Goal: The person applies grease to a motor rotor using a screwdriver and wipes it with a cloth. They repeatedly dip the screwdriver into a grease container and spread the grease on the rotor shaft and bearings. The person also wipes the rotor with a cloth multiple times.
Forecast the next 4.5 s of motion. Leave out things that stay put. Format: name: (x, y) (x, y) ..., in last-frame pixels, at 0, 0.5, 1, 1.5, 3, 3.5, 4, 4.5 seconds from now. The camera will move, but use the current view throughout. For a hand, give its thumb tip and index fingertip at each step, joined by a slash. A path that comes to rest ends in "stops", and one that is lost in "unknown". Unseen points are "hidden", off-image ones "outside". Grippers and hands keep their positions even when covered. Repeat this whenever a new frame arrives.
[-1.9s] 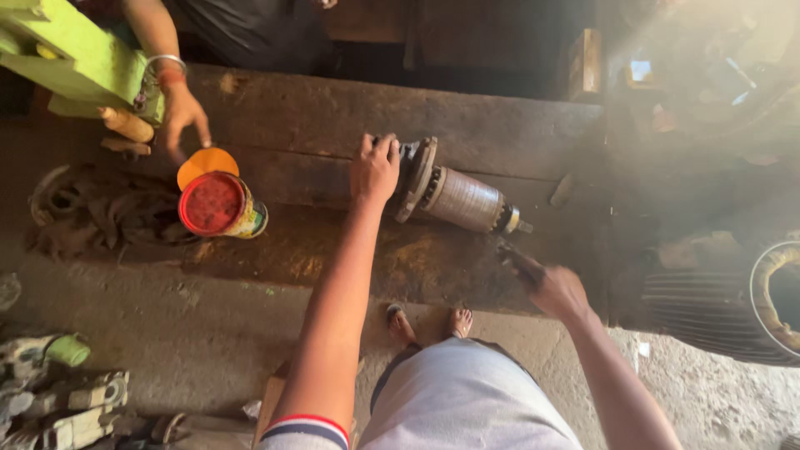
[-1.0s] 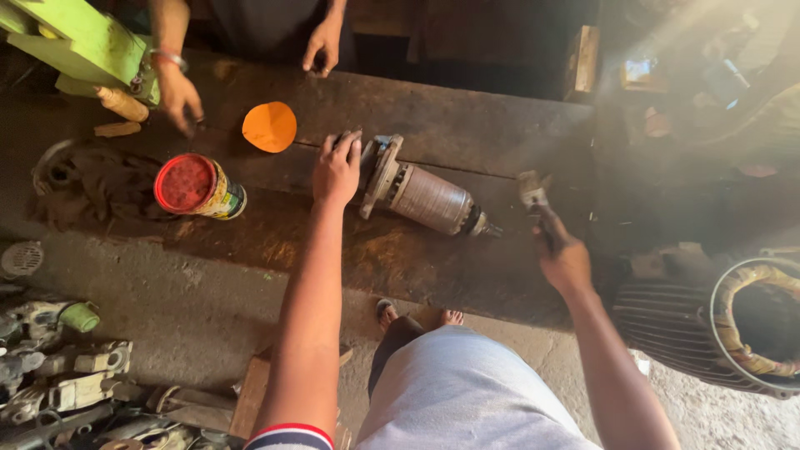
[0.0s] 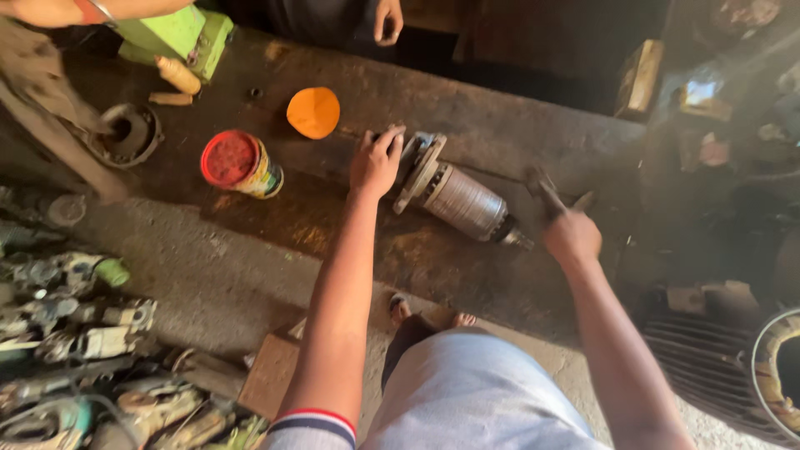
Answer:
metal motor rotor with end cover: (460, 200) (462, 207) (457, 204) (473, 253) (421, 223) (425, 211) stops
paintbrush with dark handle: (545, 196) (560, 237) stops
left hand: (400, 141)/(402, 132) (415, 150)/(399, 123) (430, 176)/(408, 170) (440, 207)/(422, 191) (385, 225)/(374, 193) (441, 203)/(431, 136) (439, 194)/(418, 124) (440, 193)/(431, 139)
right hand: (547, 215)/(551, 217) (515, 265)/(533, 231) (499, 257)/(520, 233) (521, 330)/(534, 318) (416, 195)/(446, 168) (477, 187)/(476, 157) (467, 188)/(458, 164) (463, 180)/(461, 131)

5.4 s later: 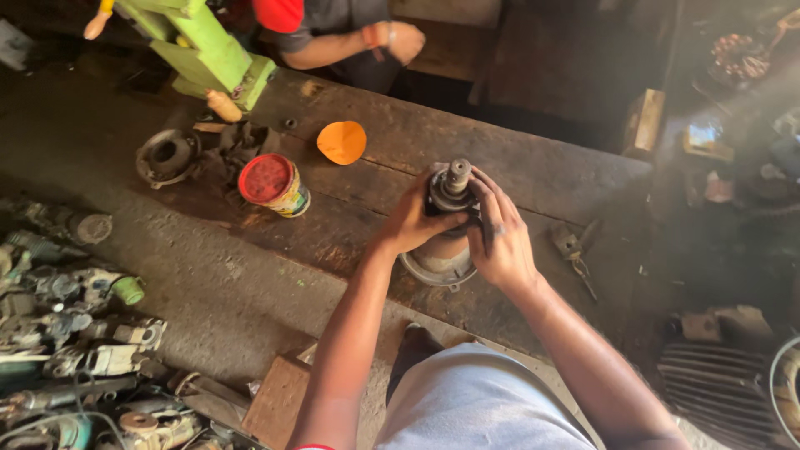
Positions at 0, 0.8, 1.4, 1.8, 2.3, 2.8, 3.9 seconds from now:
metal motor rotor with end cover: (445, 231) (453, 230) (437, 222) (437, 222) (432, 230) (427, 223) (428, 224)
green-handled screwdriver: hidden hidden hidden hidden (391, 174) (491, 189) (482, 167)
left hand: (466, 220)/(456, 168) (460, 217)/(431, 175) (428, 196)/(454, 178) (432, 200)/(448, 186) (396, 189)/(390, 164) (433, 223)/(431, 143) (443, 210)/(436, 158)
right hand: (477, 225)/(472, 178) (529, 242)/(533, 211) (516, 322)/(539, 307) (504, 320)/(531, 311) (455, 272)/(468, 233) (486, 187)/(522, 164) (464, 166)/(496, 146)

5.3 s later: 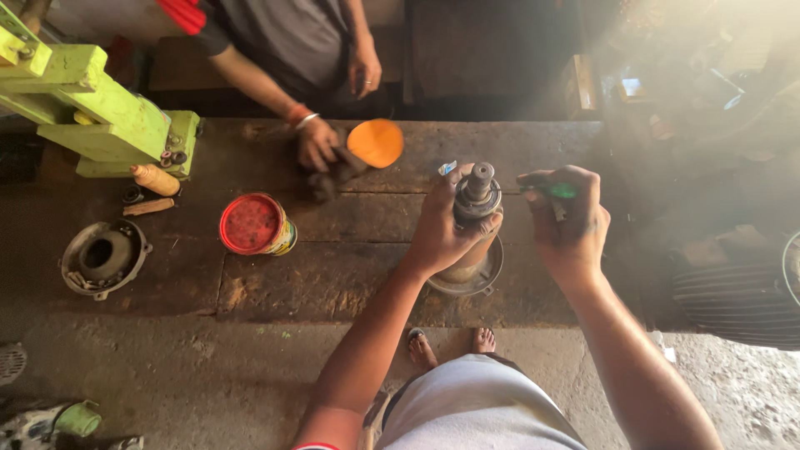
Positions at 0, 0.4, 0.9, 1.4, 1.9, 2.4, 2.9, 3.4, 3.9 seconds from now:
metal motor rotor with end cover: (470, 235) (467, 236) (469, 233) (471, 226) (468, 234) (475, 239) (489, 229) stops
green-handled screwdriver: (548, 190) (529, 169) (501, 194) (476, 223) (529, 200) (573, 250) (552, 263) (559, 265) (559, 259)
black bearing seal ring: hidden hidden hidden (481, 185) (474, 179) (475, 177) (557, 277) (526, 256) (519, 261)
left hand: (503, 217)/(479, 167) (500, 215)/(478, 167) (494, 217)/(476, 167) (481, 203)/(471, 157) (498, 201)/(481, 147) (503, 205)/(490, 144) (575, 263)/(564, 270) (561, 262)/(548, 233) (420, 253)/(410, 257)
right hand: (533, 184)/(561, 174) (526, 153)/(557, 142) (501, 223)/(492, 202) (479, 243)/(458, 236) (509, 235)/(506, 236) (562, 255)/(567, 244) (558, 281)/(571, 255) (554, 273)/(568, 255) (557, 271)/(568, 253)

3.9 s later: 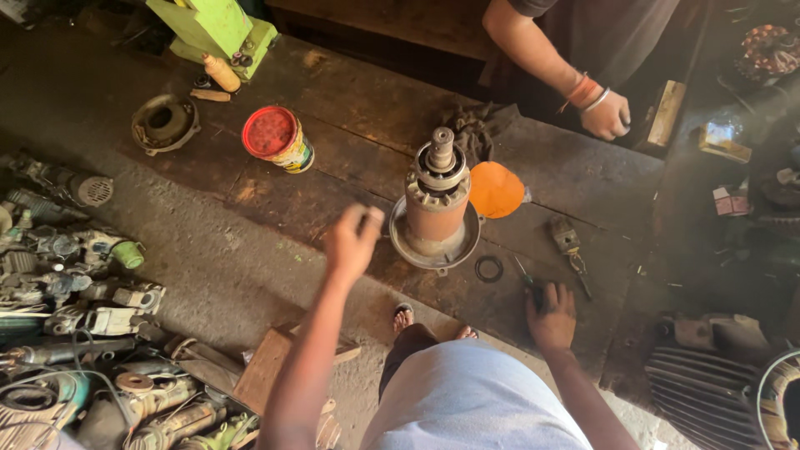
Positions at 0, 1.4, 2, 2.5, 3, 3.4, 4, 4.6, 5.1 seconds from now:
metal motor rotor with end cover: (436, 205) (436, 205) (435, 210) (422, 195) stops
green-handled screwdriver: (531, 283) (528, 280) (525, 285) (511, 283) (486, 250) stops
yellow printed grease tub: (286, 146) (286, 146) (286, 146) (286, 146) (286, 146) (286, 146) (294, 143) (309, 163) (314, 169)
round red lid: (269, 131) (269, 131) (269, 131) (261, 141) (266, 123) (332, 151) stops
left hand: (378, 214)/(372, 215) (417, 197)/(395, 161) (453, 187)/(424, 147) (295, 169)/(280, 147) (285, 163)/(280, 157) (334, 192)/(324, 180) (319, 166)/(277, 128) (329, 185)/(296, 150) (331, 195)/(308, 168)
right hand: (528, 295)/(547, 283) (529, 301)/(547, 285) (527, 299)/(542, 288) (526, 301)/(547, 287) (532, 300)/(544, 298) (520, 299)/(530, 291) (470, 273)/(481, 257) (260, 212)/(288, 165) (280, 229)/(300, 204)

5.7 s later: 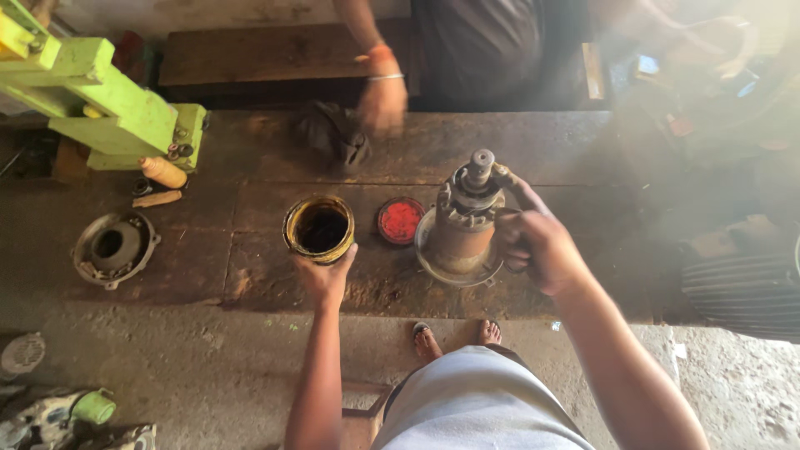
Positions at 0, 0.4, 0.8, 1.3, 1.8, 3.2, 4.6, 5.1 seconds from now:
metal motor rotor with end cover: (465, 225) (465, 225) (465, 225) (472, 228) (476, 227) (479, 226) (481, 219) (475, 215)
yellow printed grease tub: (320, 230) (316, 241) (338, 239) stops
left hand: (354, 245)/(303, 230) (347, 264)/(300, 246) (384, 232)/(365, 218) (483, 202)/(471, 152) (497, 217)/(470, 150) (498, 218)/(467, 139) (510, 207)/(468, 143) (365, 288)/(288, 275)
right hand: (509, 217)/(503, 172) (506, 215)/(504, 159) (506, 218)/(502, 155) (498, 219)/(500, 160) (502, 209)/(498, 154) (531, 223)/(518, 169) (523, 217)/(523, 153) (560, 268)/(563, 214)

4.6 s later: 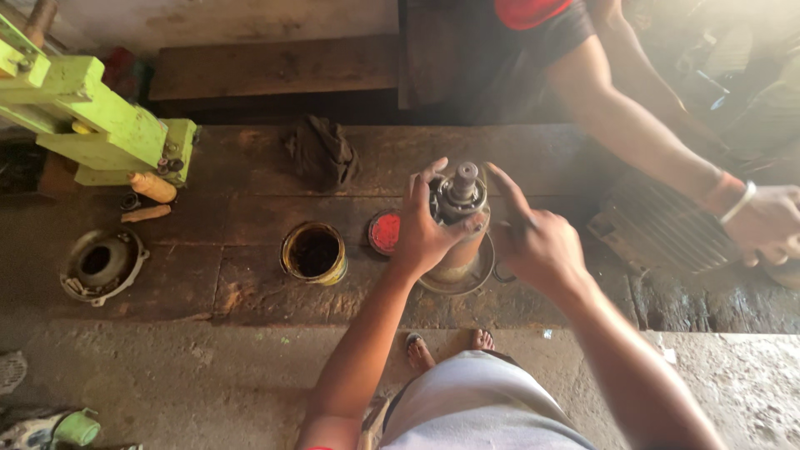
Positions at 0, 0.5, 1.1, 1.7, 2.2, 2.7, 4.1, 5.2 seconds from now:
yellow printed grease tub: (314, 254) (314, 254) (336, 245) (378, 251) (376, 262) (302, 257) (303, 268) (303, 268)
left hand: (487, 221)/(445, 160) (349, 301)/(273, 289) (358, 259)/(306, 230) (387, 271)/(355, 247) (387, 270)/(355, 245) (336, 269)/(286, 256) (458, 224)/(456, 169) (478, 230)/(451, 152)
right hand: (500, 231)/(498, 169) (538, 280)/(540, 227) (464, 296)/(458, 246) (346, 304)/(352, 277) (367, 329)/(382, 273) (515, 216)/(504, 215) (476, 221)/(476, 175) (491, 228)/(495, 176)

